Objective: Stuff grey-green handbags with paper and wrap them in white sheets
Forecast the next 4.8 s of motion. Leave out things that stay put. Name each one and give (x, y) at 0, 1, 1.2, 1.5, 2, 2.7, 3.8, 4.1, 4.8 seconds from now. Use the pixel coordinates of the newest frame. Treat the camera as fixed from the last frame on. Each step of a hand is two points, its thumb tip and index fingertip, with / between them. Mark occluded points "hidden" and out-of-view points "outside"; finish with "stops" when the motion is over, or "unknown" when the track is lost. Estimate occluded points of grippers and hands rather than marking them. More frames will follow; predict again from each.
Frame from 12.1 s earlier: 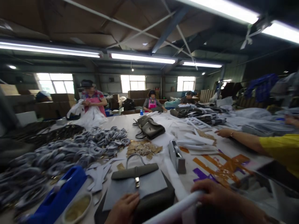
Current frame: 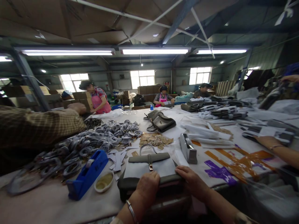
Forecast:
left hand: (158, 185)/(160, 181) (161, 181)/(162, 180) (161, 182)/(161, 180) (160, 180)/(162, 178) (162, 183)/(163, 177) (165, 198)/(163, 176) (160, 181)/(163, 176) (161, 181)/(163, 178) (161, 181)/(163, 179)
right hand: (182, 180)/(174, 172) (181, 184)/(179, 185) (179, 181)/(179, 185) (186, 180)/(184, 174) (181, 181)/(169, 176) (184, 184)/(172, 175) (182, 184)/(181, 188) stops

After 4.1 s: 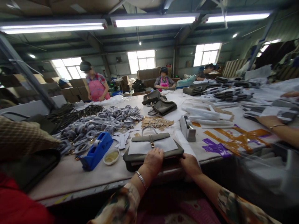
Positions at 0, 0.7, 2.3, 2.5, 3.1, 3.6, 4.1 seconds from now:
grey-green handbag with gold clasp: (152, 151) (151, 150) (148, 149) (147, 148) (149, 150) stops
left hand: (160, 155)/(162, 153) (159, 155)/(162, 153) (155, 157)/(159, 150) (158, 163)/(157, 147) (155, 157)/(159, 151) stops

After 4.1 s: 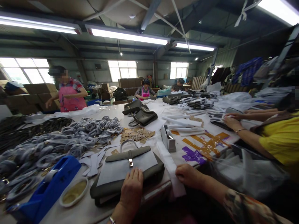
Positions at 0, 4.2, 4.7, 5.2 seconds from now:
grey-green handbag with gold clasp: (128, 172) hidden hidden (116, 181)
narrow white wrapping strip: (170, 167) (130, 149) (135, 141) (134, 161)
right hand: (180, 177)/(180, 182) (132, 153)/(127, 150) (137, 143)/(137, 143) (137, 175)/(132, 177)

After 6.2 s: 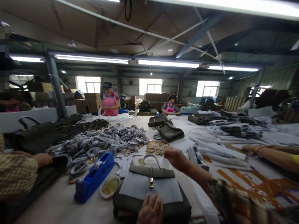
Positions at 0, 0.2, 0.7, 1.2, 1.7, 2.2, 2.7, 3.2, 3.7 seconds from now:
narrow white wrapping strip: (166, 164) (165, 159) (163, 173) (166, 186) (166, 186) (166, 192) (167, 192) (166, 193) (166, 190)
left hand: (161, 210)/(163, 202) (160, 209)/(163, 203) (160, 209)/(163, 202) (162, 211)/(166, 199) (165, 216)/(168, 202) (168, 216)/(168, 203) (167, 215)/(168, 204) (165, 222)/(168, 204) (164, 212)/(166, 218)
right hand: (165, 155)/(166, 159) (163, 148)/(163, 150) (160, 181)/(162, 186) (165, 220)/outside (169, 210)/(167, 215) outside outside (172, 222)/outside (169, 204)/(174, 219)

